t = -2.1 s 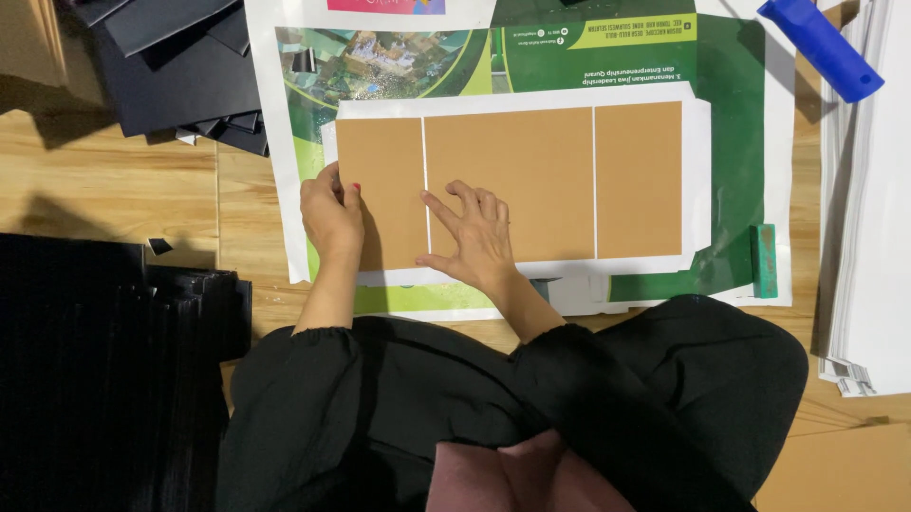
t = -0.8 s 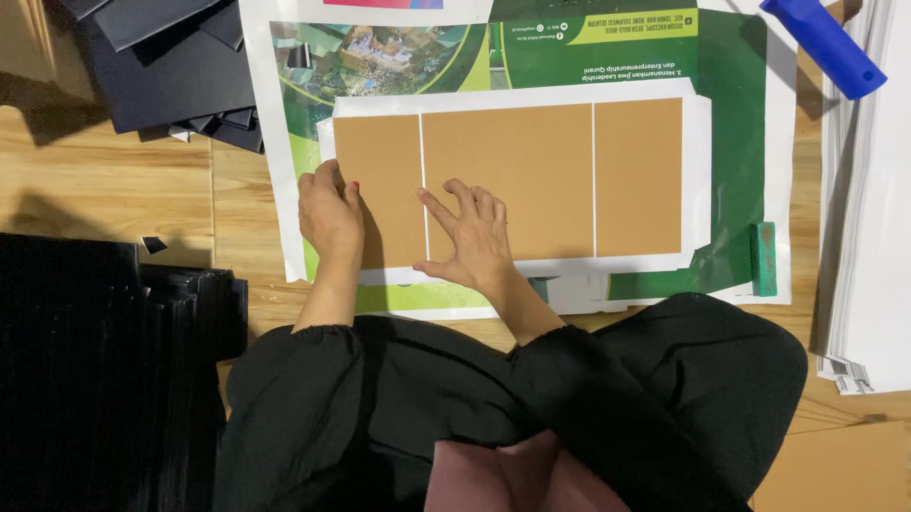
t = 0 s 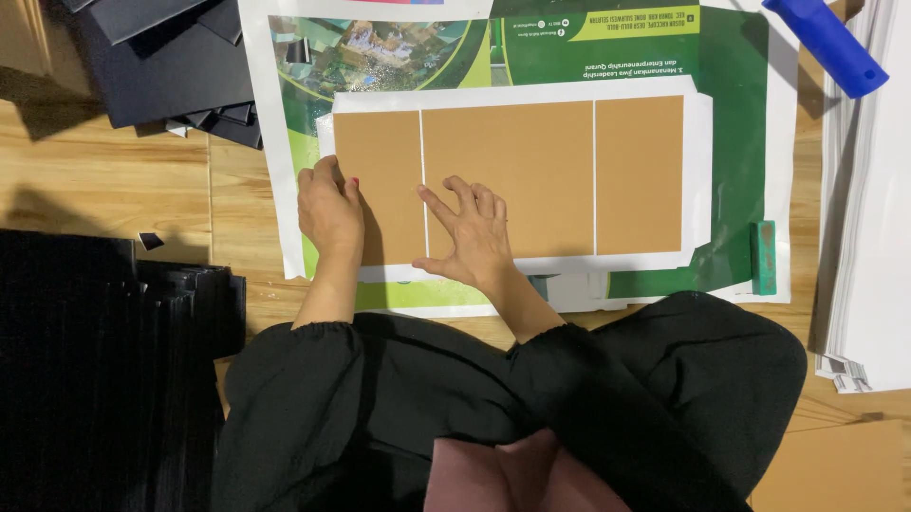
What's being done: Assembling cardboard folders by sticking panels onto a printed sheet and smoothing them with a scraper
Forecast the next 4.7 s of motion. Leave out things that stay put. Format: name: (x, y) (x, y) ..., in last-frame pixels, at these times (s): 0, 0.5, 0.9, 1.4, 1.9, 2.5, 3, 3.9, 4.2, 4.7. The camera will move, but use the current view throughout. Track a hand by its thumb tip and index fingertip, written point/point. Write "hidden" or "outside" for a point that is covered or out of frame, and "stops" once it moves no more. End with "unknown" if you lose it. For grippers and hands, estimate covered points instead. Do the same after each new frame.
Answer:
left hand: (352, 182)/(333, 164) (349, 184)/(332, 163) (365, 172)/(343, 146) (490, 200)/(452, 142) (487, 203)/(450, 143) (492, 196)/(456, 135) (552, 153)/(522, 92) (409, 172)/(371, 128) (434, 166)/(386, 121) (354, 176)/(316, 158)
right hand: (415, 266)/(421, 192) (438, 266)/(425, 202) (471, 213)/(459, 183) (520, 172)/(558, 120) (519, 170)/(569, 113) (605, 135)/(659, 90) (566, 148)/(617, 86) (448, 215)/(475, 147) (451, 224)/(479, 156) (726, 155)/(715, 145)

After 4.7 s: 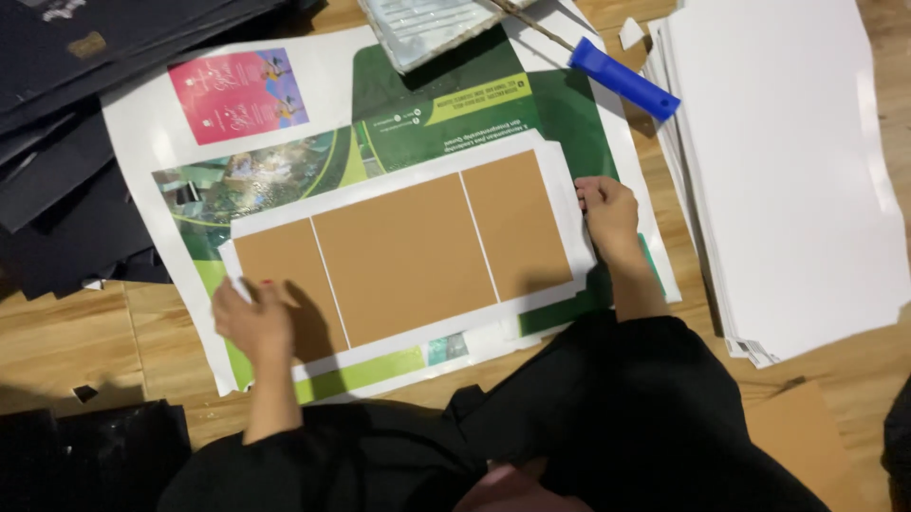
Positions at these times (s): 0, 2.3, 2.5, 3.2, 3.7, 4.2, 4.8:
white sheet with three brown cardboard panels: (406, 260) (428, 266) stops
black folder with white and gold print: (85, 43) hidden outside (401, 278) (427, 271) (418, 263) (410, 281)
right hand: (585, 190)/(575, 183) (522, 195)/(515, 185) (436, 236)/(413, 237) (531, 263)/(543, 248) (539, 261)/(545, 249) (542, 261)/(546, 249) (553, 275)/(552, 261)

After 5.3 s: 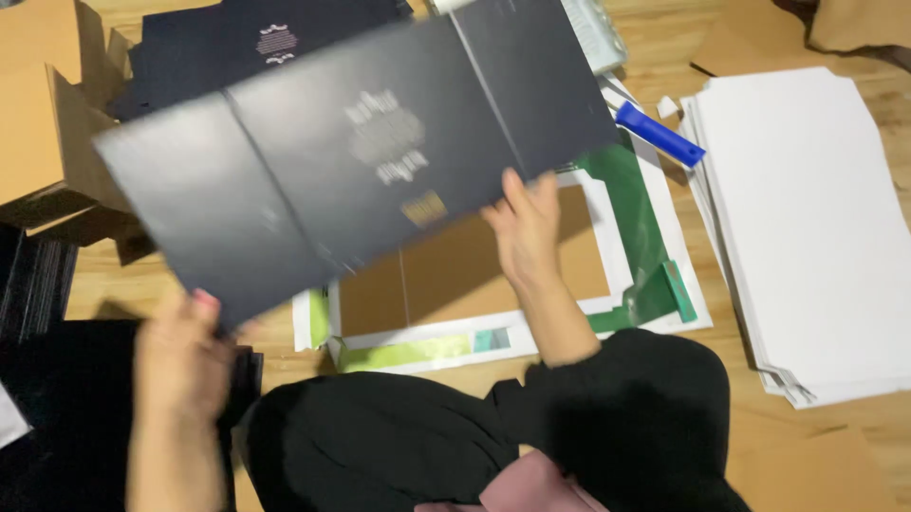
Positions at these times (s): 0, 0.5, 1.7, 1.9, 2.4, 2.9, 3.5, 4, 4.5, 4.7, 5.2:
white sheet with three brown cardboard panels: (463, 263) (463, 263) (467, 262) (467, 263) (492, 250) (440, 227) (438, 225) (433, 244) (437, 257) (436, 252) (430, 250)
black folder with white and gold print: (363, 149) (258, 114) stops
left hand: (210, 296)/(202, 268) (283, 249)/(268, 249) (333, 283)/(314, 274) (387, 295)/(389, 298) (452, 318)/(456, 318) (394, 261)/(381, 254) (443, 318)/(429, 278) (433, 240)/(454, 212) (436, 159)/(452, 138) (452, 151)/(497, 135) (457, 164)/(499, 162)
right hand: (507, 176)/(523, 172) (546, 204)/(549, 197) (572, 239)/(603, 228) (583, 243)/(603, 235) (617, 268)/(642, 264) (471, 335)/(496, 344) (522, 320)/(556, 306) (523, 329)/(538, 308) (511, 309)/(528, 279) (510, 311)/(521, 270) (516, 310)/(512, 255)

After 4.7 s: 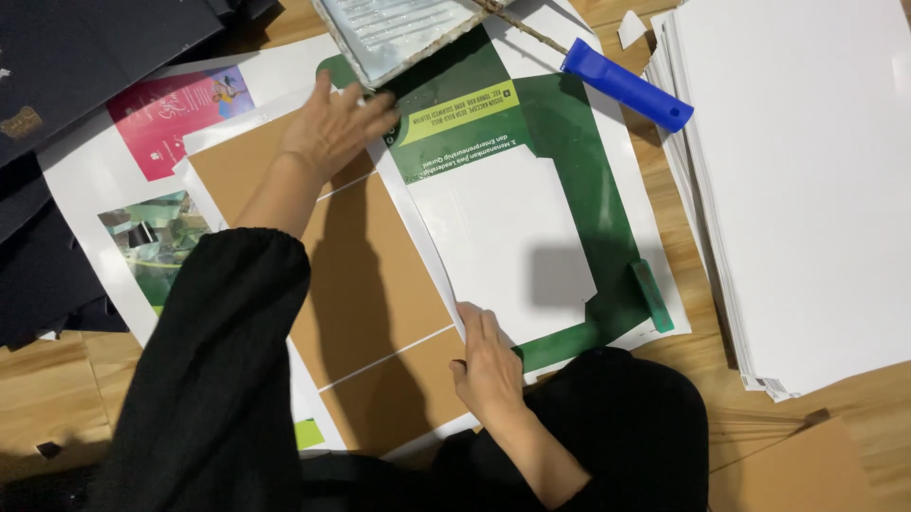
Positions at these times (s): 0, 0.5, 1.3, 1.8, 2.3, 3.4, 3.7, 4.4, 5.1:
white sheet with three brown cardboard panels: (353, 277) (344, 281) (335, 279) (344, 281) (336, 284) stops
small green scraper: (651, 296) (651, 296) (651, 296) (651, 296) (651, 296) (462, 406) (455, 336) (462, 385) (422, 270)
left hand: (337, 147)/(397, 113) (348, 167)/(407, 156) (396, 264)/(419, 226) (432, 354)/(414, 260) (444, 347)/(407, 257) (426, 342)/(405, 257) (423, 338)/(405, 257) (405, 302)/(408, 253) (397, 336)/(394, 256)
right hand: (455, 369)/(460, 314) (461, 370)/(444, 302) (458, 372)/(436, 310) (483, 420)/(463, 372) (524, 364)/(519, 341) (468, 417)/(474, 402) (453, 357)/(460, 337) (463, 395)/(469, 375) (425, 283)/(432, 265)

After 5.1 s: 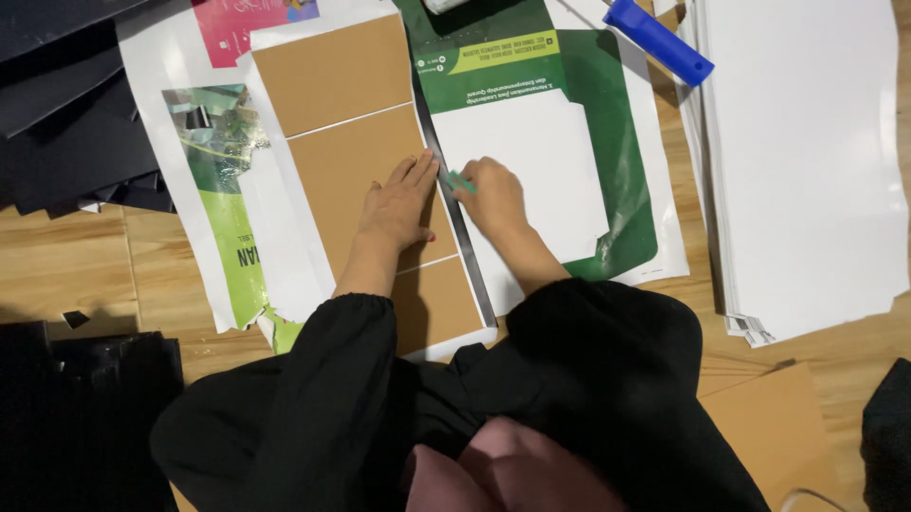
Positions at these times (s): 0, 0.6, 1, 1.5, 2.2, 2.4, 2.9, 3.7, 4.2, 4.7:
small green scraper: (460, 183) (465, 307) (488, 290) (489, 293) (537, 231) (539, 229) (536, 229) (466, 286) (470, 181) (469, 182)
left hand: (428, 244)/(435, 168) (423, 242)/(437, 167) (426, 244)/(434, 165) (430, 244)/(438, 165) (470, 330)/(499, 308) (471, 328)/(492, 310) (469, 325)/(481, 312) (463, 217)/(475, 174) (429, 195)/(446, 158) (422, 192)/(443, 158)
right hand: (459, 199)/(467, 183) (465, 309)/(471, 295) (488, 305)/(494, 288) (493, 310)/(495, 287) (529, 235)/(538, 225) (530, 235)/(537, 224) (530, 244)/(535, 218) (478, 299)/(469, 281) (473, 201)/(471, 181) (465, 210)/(468, 187)

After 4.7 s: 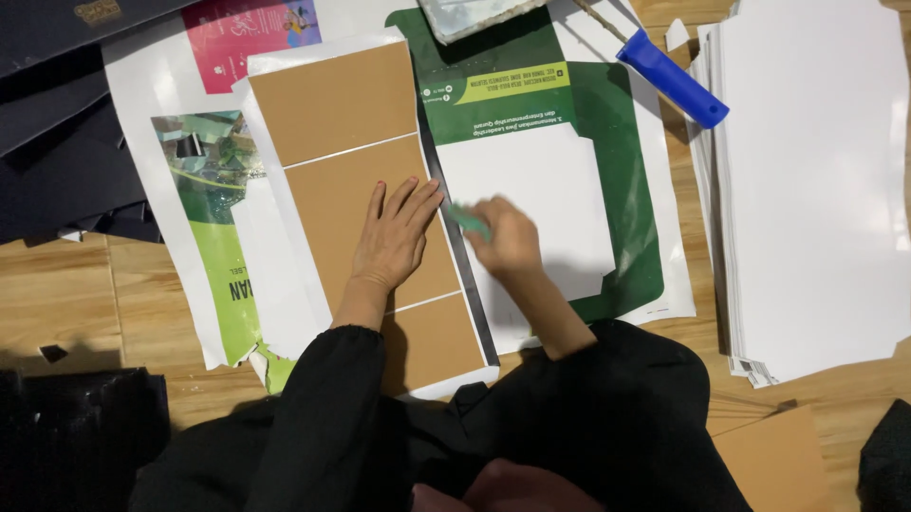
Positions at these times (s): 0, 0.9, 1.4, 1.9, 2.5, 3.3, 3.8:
small green scraper: (468, 220) (489, 252) (443, 173) (438, 153) (420, 90) (395, 94) (387, 67)
left hand: (419, 229)/(442, 195) (440, 188)/(437, 140) (410, 181)/(420, 142) (402, 181)/(405, 123) (404, 179)/(409, 126) (410, 170)/(417, 157) (410, 172)/(417, 158)
right hand: (463, 246)/(466, 222) (490, 268)/(494, 244) (447, 192)/(444, 173) (445, 168)/(444, 150) (421, 108)/(425, 87) (396, 105)/(397, 84) (401, 87)/(398, 64)

